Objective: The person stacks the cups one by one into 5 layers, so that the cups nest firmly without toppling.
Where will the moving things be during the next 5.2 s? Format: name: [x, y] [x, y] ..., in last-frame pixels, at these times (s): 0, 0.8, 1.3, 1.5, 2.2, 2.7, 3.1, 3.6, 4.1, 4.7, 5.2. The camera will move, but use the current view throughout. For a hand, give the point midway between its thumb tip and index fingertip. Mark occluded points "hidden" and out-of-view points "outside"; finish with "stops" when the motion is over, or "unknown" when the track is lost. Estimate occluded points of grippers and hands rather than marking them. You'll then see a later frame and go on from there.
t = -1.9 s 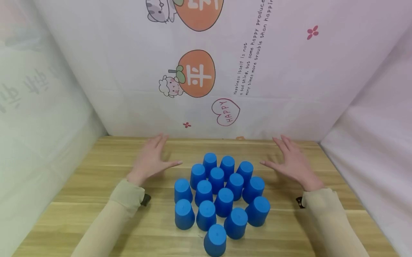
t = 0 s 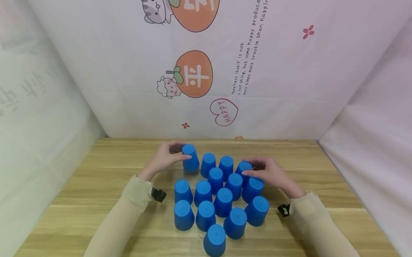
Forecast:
blue plastic cup: [191, 158] [192, 146] stops
blue plastic cup: [243, 171] [243, 172] [243, 171] [243, 171] [243, 171] [243, 171] [243, 167] [232, 136] [216, 143] [208, 145] [205, 144]
left hand: [194, 150] [196, 140] [196, 139] [193, 136] [190, 170] [188, 185] [188, 186] unknown
right hand: [247, 166] [247, 167] [247, 166] [247, 167] [247, 166] [247, 166] [247, 161] [238, 131] [220, 136] [210, 140] [212, 135]

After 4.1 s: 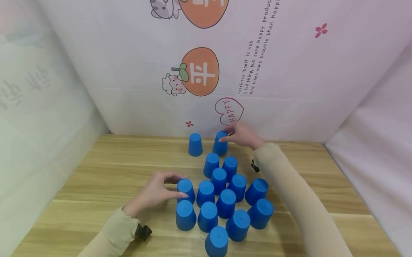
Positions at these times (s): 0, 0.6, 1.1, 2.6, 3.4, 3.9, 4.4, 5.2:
blue plastic cup: [221, 143] [212, 145] stops
blue plastic cup: [186, 190] [186, 190] [186, 190] [186, 190] [186, 180] [208, 136] [229, 132] [225, 145]
left hand: [191, 186] [191, 187] [191, 186] [191, 187] [191, 173] [211, 131] [235, 125] [233, 139]
right hand: [224, 136] [214, 140] [217, 134] [232, 163] [235, 165] stops

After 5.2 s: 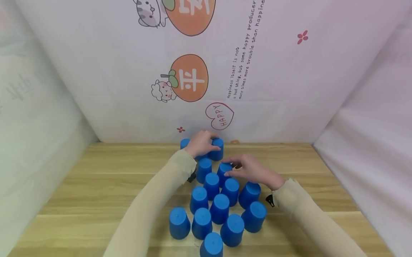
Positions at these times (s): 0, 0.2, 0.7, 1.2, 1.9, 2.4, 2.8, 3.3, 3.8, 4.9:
blue plastic cup: [224, 173] [224, 172] [225, 172] [225, 173] [234, 151] stops
blue plastic cup: [250, 194] [250, 194] [250, 194] [250, 194] [250, 194] [250, 194] [250, 194] [250, 194] [250, 193] [249, 149]
left hand: [224, 143] [224, 143] [223, 148] [214, 163] stops
right hand: [227, 168] [226, 169] [227, 169] [227, 168] [239, 144] [236, 143] [237, 142] [246, 164] [252, 189] [252, 144]

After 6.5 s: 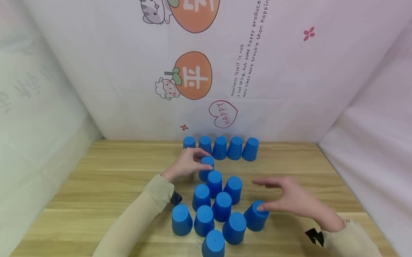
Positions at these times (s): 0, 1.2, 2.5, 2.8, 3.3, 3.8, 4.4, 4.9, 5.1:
blue plastic cup: [207, 168] [199, 135] [196, 132] stops
blue plastic cup: [257, 216] [257, 216] [257, 216] [257, 216] [257, 215] [257, 216] [261, 176] [253, 132] [250, 131]
left hand: [215, 162] [206, 129] [202, 119] [206, 148] [207, 188] [208, 192] stops
right hand: [259, 193] [260, 210] [260, 209] [259, 209] [260, 210] [259, 209] [266, 170] [258, 126] [253, 123]

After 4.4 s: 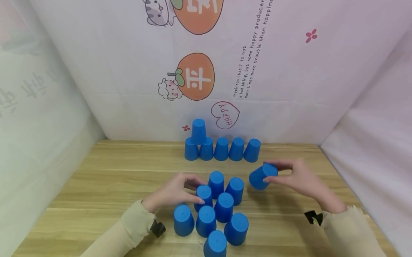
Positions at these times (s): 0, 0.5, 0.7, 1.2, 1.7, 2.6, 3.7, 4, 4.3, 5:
blue plastic cup: [263, 176] [255, 133] [252, 132] stops
blue plastic cup: [203, 197] [203, 197] [203, 197] [203, 196] [203, 196] [203, 196] [215, 125] [216, 120] [216, 129] [216, 132]
left hand: [210, 193] [210, 193] [210, 193] [209, 193] [210, 193] [210, 193] [218, 119] [220, 112] [223, 121] [223, 120]
right hand: [268, 170] [260, 127] [255, 124] [253, 123] [248, 134] [236, 185] stops

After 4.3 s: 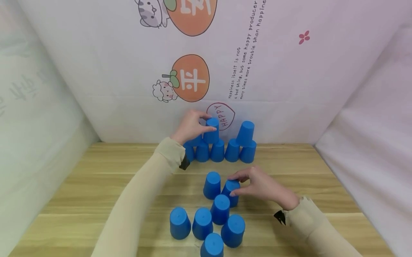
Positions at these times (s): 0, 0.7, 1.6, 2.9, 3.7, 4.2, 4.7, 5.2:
blue plastic cup: [231, 192] [231, 191] [231, 192] [231, 121] [229, 133] stops
left hand: [218, 123] [218, 121] [222, 180] stops
right hand: [232, 186] [232, 186] [233, 186] [232, 114] [231, 124] [232, 120] [226, 164] [224, 198]

